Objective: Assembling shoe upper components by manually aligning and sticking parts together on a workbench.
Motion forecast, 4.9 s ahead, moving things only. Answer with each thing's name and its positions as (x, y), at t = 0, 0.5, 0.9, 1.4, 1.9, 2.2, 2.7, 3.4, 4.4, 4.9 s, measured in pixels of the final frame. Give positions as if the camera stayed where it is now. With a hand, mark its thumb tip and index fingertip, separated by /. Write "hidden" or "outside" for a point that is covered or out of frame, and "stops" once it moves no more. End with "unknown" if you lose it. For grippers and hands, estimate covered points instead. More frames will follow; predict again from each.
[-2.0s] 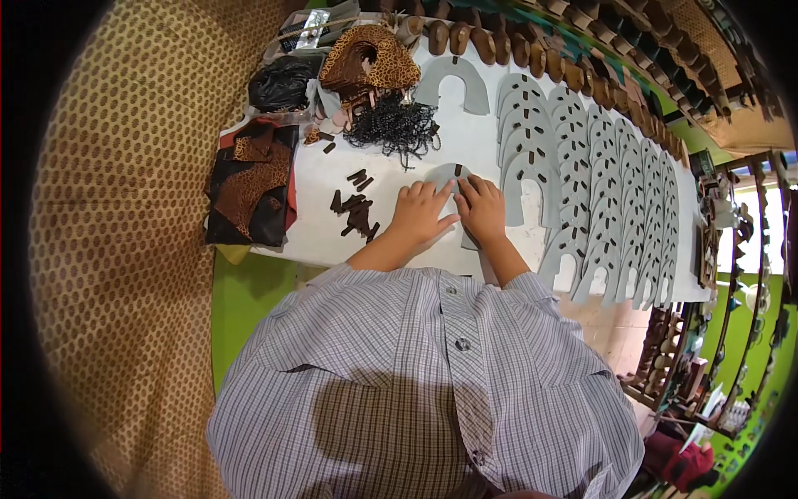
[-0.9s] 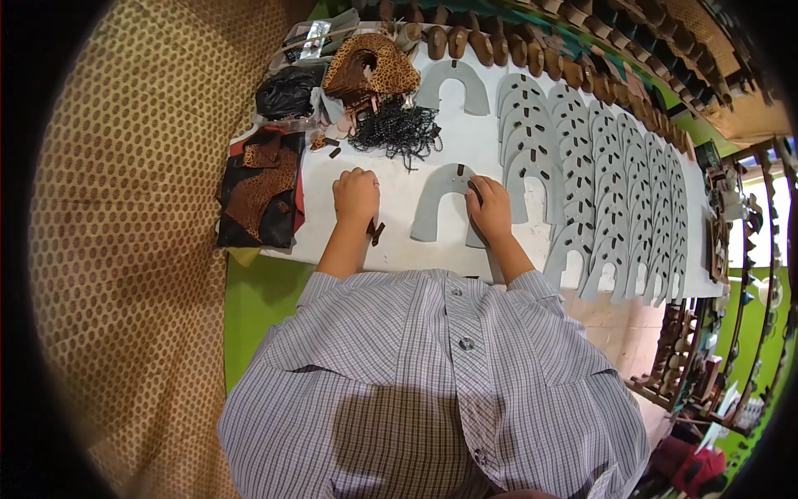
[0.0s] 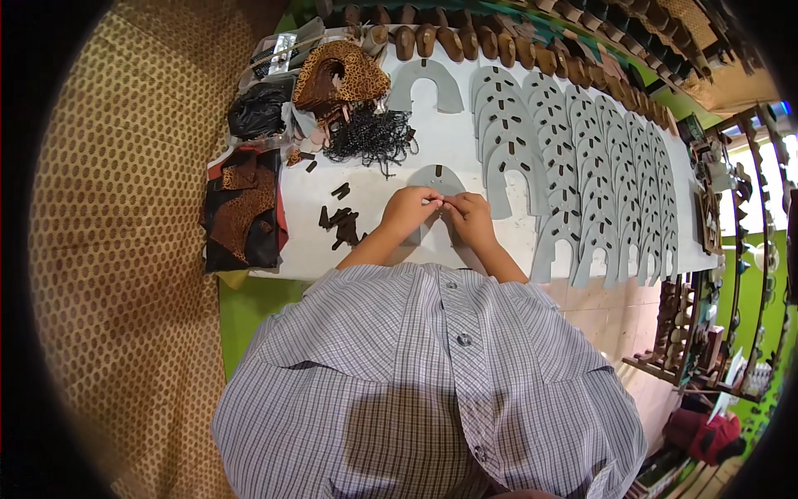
grey U-shaped shoe upper: (436, 178) (441, 180) (445, 180) (448, 180) (450, 181) (447, 181) (446, 184) (451, 189) stops
left hand: (439, 202)/(437, 198) (435, 178)/(430, 164) (443, 188)/(432, 176) (443, 190)/(434, 174) (444, 188)/(436, 179) (443, 185)/(433, 180) (451, 171)/(432, 180) (443, 188)/(441, 187) (441, 195)/(438, 191) (440, 192)/(434, 190)
right hand: (446, 207)/(447, 203) (454, 191)/(455, 188) (453, 195)/(453, 190) (453, 199)/(454, 195) (448, 203)/(451, 193) (446, 203)/(450, 193) (448, 206)/(452, 192) (451, 205)/(456, 195) stops

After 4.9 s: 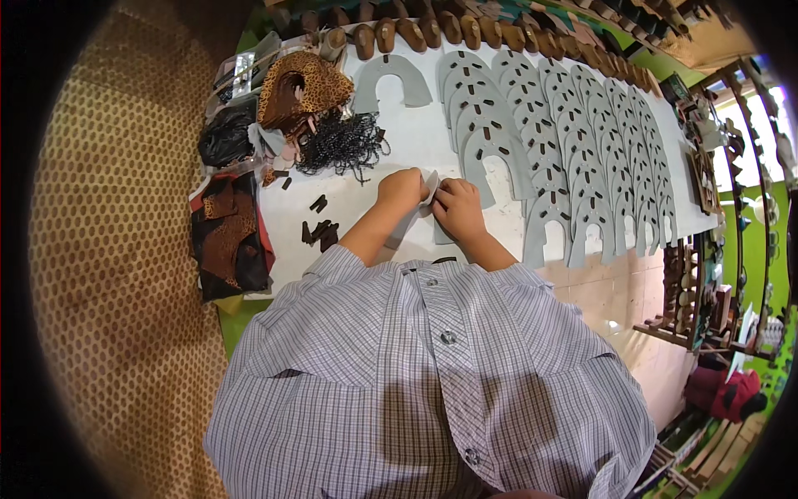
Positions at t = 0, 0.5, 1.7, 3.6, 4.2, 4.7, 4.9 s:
grey U-shaped shoe upper: (430, 187) (428, 185) (425, 178) (417, 179) (418, 179) (411, 181) (411, 181)
left hand: (421, 189)/(415, 187) (429, 178)/(418, 184) (420, 182)/(416, 178) (421, 155)/(411, 174) (418, 176)/(413, 181) (397, 200)/(380, 208) (387, 208)/(370, 209)
right hand: (436, 202)/(436, 194) (435, 201)/(434, 191) (431, 202)/(428, 188) (433, 200)/(430, 188) (433, 201)/(431, 188) (434, 199)/(438, 177) (435, 199)/(437, 179)

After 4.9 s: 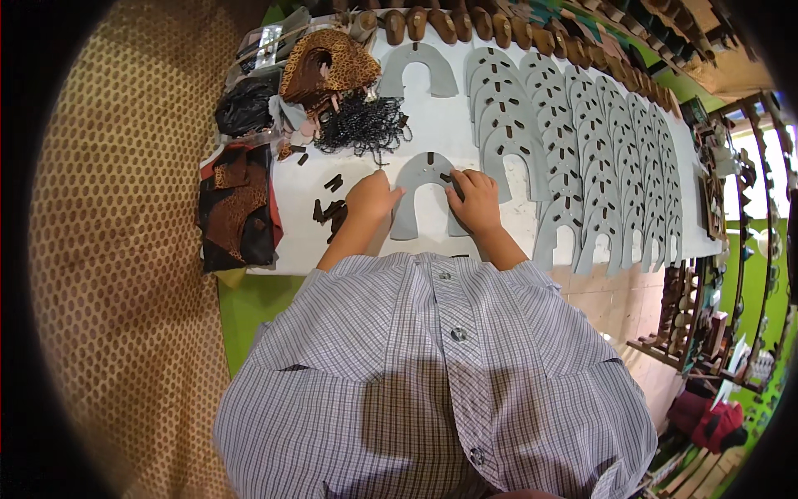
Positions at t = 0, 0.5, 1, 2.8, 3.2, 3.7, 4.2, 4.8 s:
small dark brown strip: (337, 185) (338, 183) (339, 182) (414, 178) (414, 177) (415, 175) hidden hidden
left hand: (401, 194)/(384, 194) (342, 183)/(336, 182) (335, 188)/(331, 185) (411, 187)/(407, 184) (414, 186)/(410, 182) (416, 191)/(416, 180) (417, 193)/(415, 178) (421, 197)/(417, 176)

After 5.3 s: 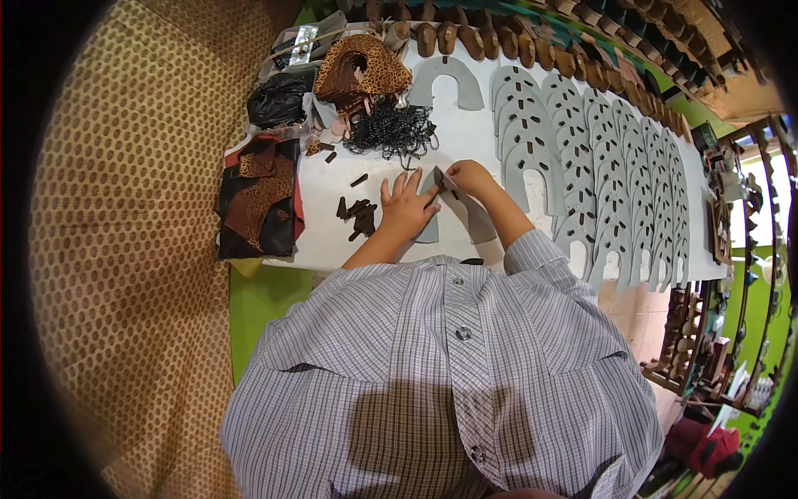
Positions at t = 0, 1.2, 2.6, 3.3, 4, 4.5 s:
small dark brown strip: hidden hidden (461, 192) (450, 205) (461, 194) (469, 187)
left hand: (439, 208)/(435, 191) (435, 193)/(437, 186) (439, 217)/(439, 186) (435, 225)/(428, 197) stops
right hand: (445, 181)/(449, 184) (447, 184)/(458, 184) (451, 163)/(457, 176) (444, 181)/(447, 181) (451, 175)/(452, 172) (459, 173)/(472, 173)

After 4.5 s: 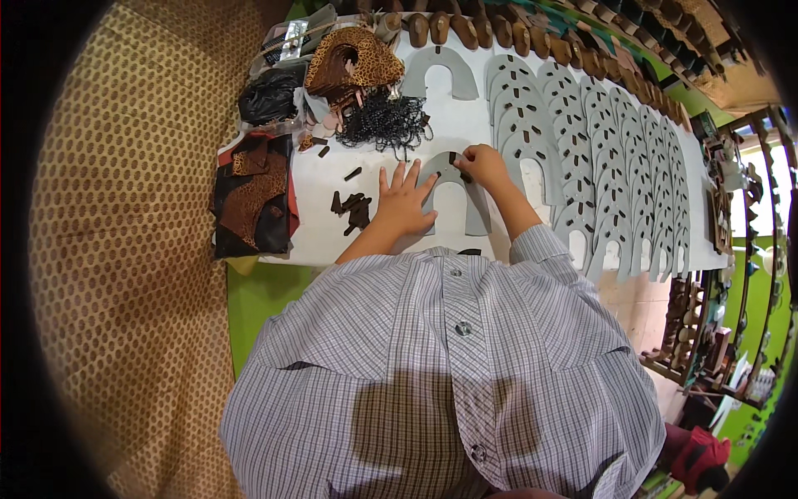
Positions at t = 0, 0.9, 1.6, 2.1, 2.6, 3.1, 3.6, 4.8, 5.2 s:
grey U-shaped shoe upper: (449, 170) (449, 170) (449, 170) (449, 170) (449, 170) (449, 171) (519, 152) (514, 172) (510, 171)
small dark brown strip: (465, 178) (464, 178) (464, 178) (464, 178) (464, 178) (465, 179) hidden (546, 184) (544, 184)
small dark brown strip: hidden hidden (432, 175) (434, 176) (434, 176) (435, 176) hidden (522, 185) (520, 184)
left hand: (433, 216)/(434, 175) (434, 182)/(431, 183) (437, 199)/(431, 176) (441, 224)/(429, 180) (427, 242)/(425, 209) (427, 222)/(428, 216) (486, 171)/(485, 165) (500, 197)/(486, 180) (491, 184)/(482, 171)
right hand: (454, 164)/(467, 164) (464, 187)/(467, 181) (464, 186)/(468, 182) (459, 206)/(465, 184) (469, 240)/(474, 216) (482, 235)/(479, 223) (561, 195)/(558, 186) (550, 206)/(554, 194) (546, 200)/(550, 186)

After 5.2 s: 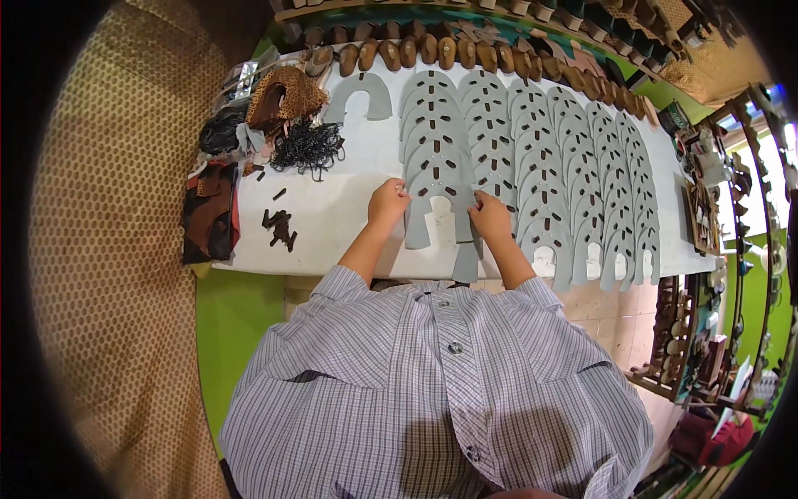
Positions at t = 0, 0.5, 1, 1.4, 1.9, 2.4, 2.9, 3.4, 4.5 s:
grey U-shaped shoe upper: (436, 183) (442, 168) stops
grey U-shaped shoe upper: (362, 82) (362, 82) (362, 82) (362, 82) (362, 81) (351, 129) (352, 184) stops
small dark brown strip: (450, 191) (438, 179) stops
left hand: (408, 196)/(402, 184) (408, 194)/(403, 189) (355, 147)/(354, 147) (340, 122)/(341, 124) (344, 118)/(346, 118) (333, 155)/(337, 149) (344, 245)/(344, 230) (364, 250)/(350, 219) (353, 283)/(349, 267)
right hand: (470, 209)/(476, 194) (469, 206)/(478, 190) (433, 184)/(436, 172) (394, 135)/(396, 129) (394, 115)/(396, 113) (389, 156)/(391, 152) (382, 242)/(383, 233) (371, 248)/(375, 218) (313, 235)/(311, 231)

